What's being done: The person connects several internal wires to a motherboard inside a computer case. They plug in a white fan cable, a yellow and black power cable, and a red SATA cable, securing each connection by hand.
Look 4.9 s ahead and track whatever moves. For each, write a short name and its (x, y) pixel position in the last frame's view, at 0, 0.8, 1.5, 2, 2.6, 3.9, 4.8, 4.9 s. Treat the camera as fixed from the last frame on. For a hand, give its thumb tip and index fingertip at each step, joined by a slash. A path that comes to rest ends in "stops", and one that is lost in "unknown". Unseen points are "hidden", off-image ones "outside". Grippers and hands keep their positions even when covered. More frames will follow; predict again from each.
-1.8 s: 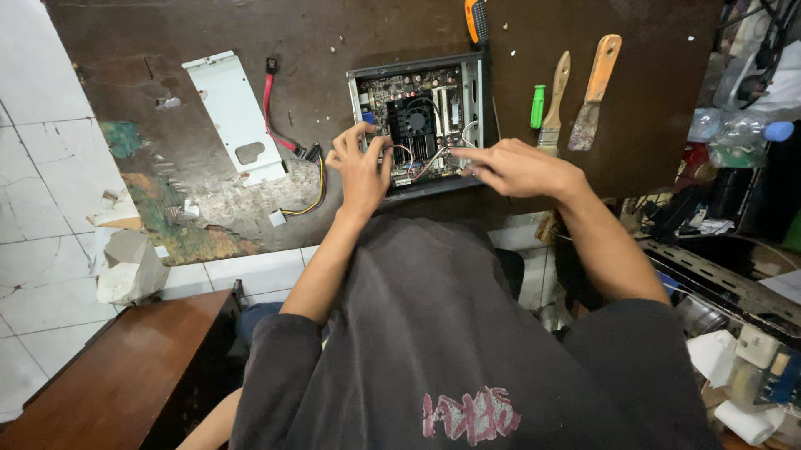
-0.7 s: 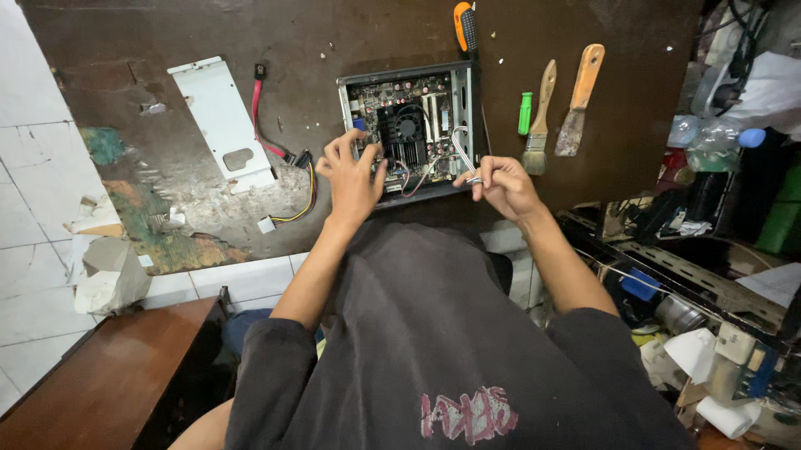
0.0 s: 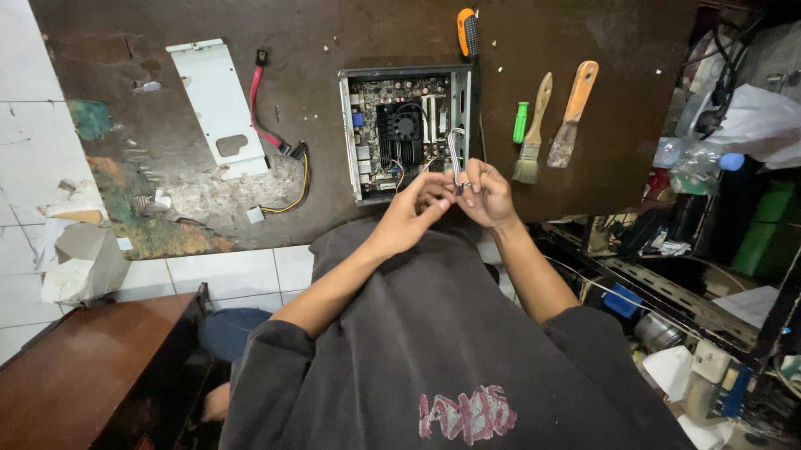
white and grey internal wire bundle: (454, 160) (432, 171) (432, 167) (432, 165) (448, 175) (439, 166) (439, 173) (442, 174)
left hand: (446, 201)/(450, 180) (411, 173)/(414, 166) (413, 184)/(420, 173) (419, 185)/(423, 179) (443, 204)/(442, 192) (430, 169)/(434, 161) (431, 171)/(433, 171) (427, 171)/(430, 171)
right hand: (471, 183)/(478, 190) (436, 191)/(434, 166) (432, 186)/(431, 178) (428, 186)/(429, 182) (448, 190)/(443, 192) (441, 173)/(437, 156) (440, 176)/(434, 175) (440, 185)/(435, 162)

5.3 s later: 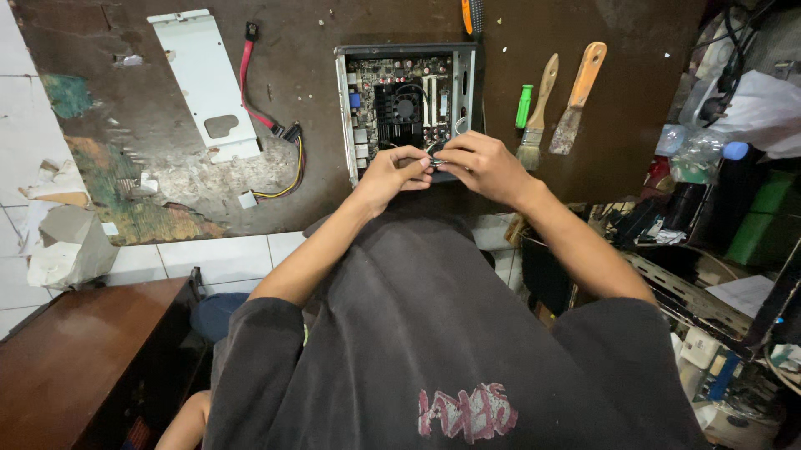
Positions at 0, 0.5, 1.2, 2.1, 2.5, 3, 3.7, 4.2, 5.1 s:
white and grey internal wire bundle: (437, 156) (428, 150) (423, 143) stops
left hand: (428, 161)/(431, 160) (408, 166)/(416, 150) (398, 172)/(398, 165) (397, 168)/(402, 160) (398, 169)/(404, 156) stops

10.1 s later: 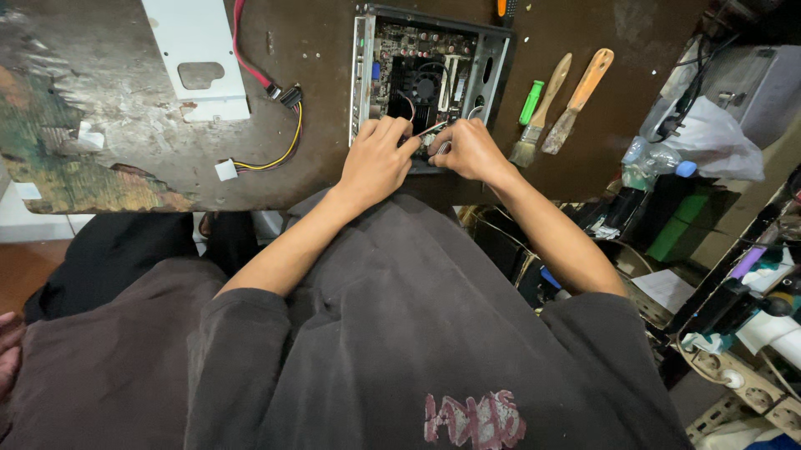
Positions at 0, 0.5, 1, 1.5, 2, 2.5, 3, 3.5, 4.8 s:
white and grey internal wire bundle: (434, 127) (433, 128) (435, 127) (434, 129) (444, 130) (461, 122) (441, 122) (438, 126) (462, 122)
left hand: (404, 154)/(415, 143) (406, 151)/(416, 142) (406, 152)/(417, 142) (406, 152)/(416, 144) (407, 157)/(416, 151) (428, 138)/(435, 126) (417, 142)/(427, 134) (414, 147)/(426, 132) (442, 147)/(440, 152)
right hand: (436, 159)/(430, 155) (436, 159)/(429, 155) (435, 159)/(430, 156) (433, 159)/(427, 149) (468, 133)/(464, 128) (450, 152)/(447, 145) (438, 153)/(441, 146) (441, 156)/(445, 148) (442, 157)/(453, 156)

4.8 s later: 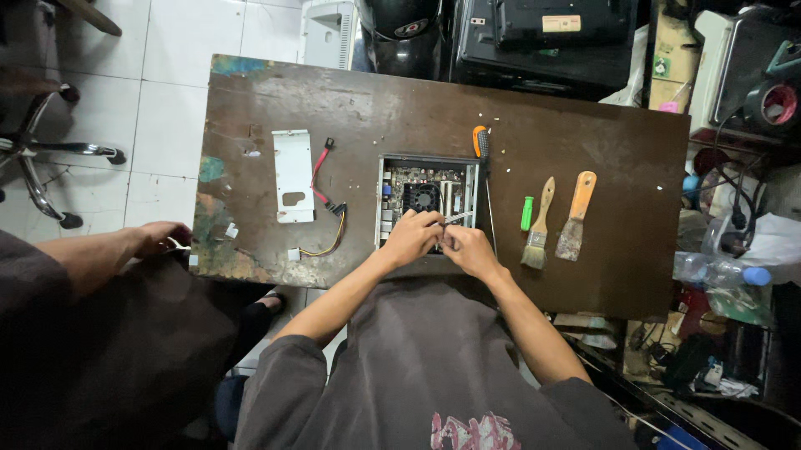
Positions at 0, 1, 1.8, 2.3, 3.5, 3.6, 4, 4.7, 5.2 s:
left hand: (438, 237)/(436, 239) (437, 243)/(435, 241) (433, 251)/(431, 250) (433, 250)/(429, 248) (444, 241)/(437, 244) (443, 241)/(436, 245) (443, 242)/(438, 244) (452, 245)/(451, 251) (446, 241)/(445, 245)
right hand: (443, 248)/(450, 245) (473, 241)/(475, 239) (487, 267)/(491, 266) (475, 255)/(477, 245) (474, 254)/(477, 244) (474, 254)/(477, 243) (473, 253)/(475, 243) (474, 251)/(475, 242) (468, 246)/(468, 241)

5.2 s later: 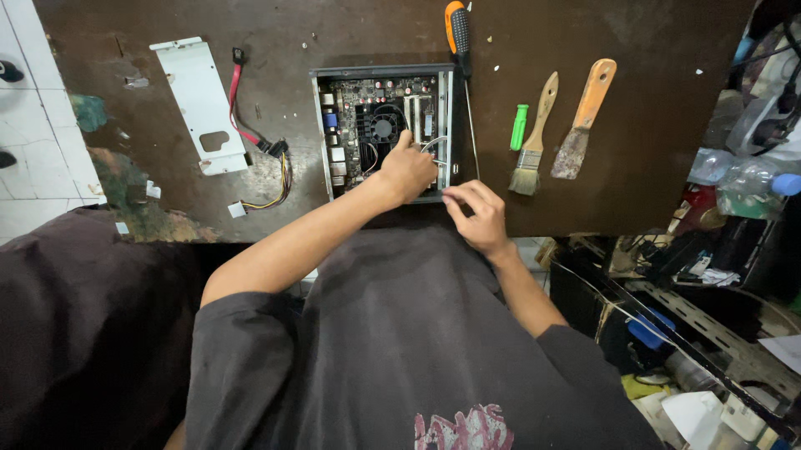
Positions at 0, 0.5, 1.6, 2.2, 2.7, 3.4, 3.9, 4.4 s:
white and grey internal wire bundle: (431, 148) (417, 162) (410, 168) (410, 166) (413, 162) (414, 162) stops
left hand: (420, 175)/(419, 179) (378, 188)/(387, 192) (332, 195)/(318, 173) (331, 198)/(320, 176) (332, 197)/(321, 175) (345, 201)/(342, 180) (339, 202)/(334, 180) (335, 202)/(331, 182)
right hand: (442, 195)/(441, 190) (420, 191)/(418, 186) (415, 193)/(414, 187) (414, 192)/(415, 186) (418, 192)/(414, 185) (419, 191)/(415, 187) (411, 189)/(413, 190) (411, 186)/(415, 192)

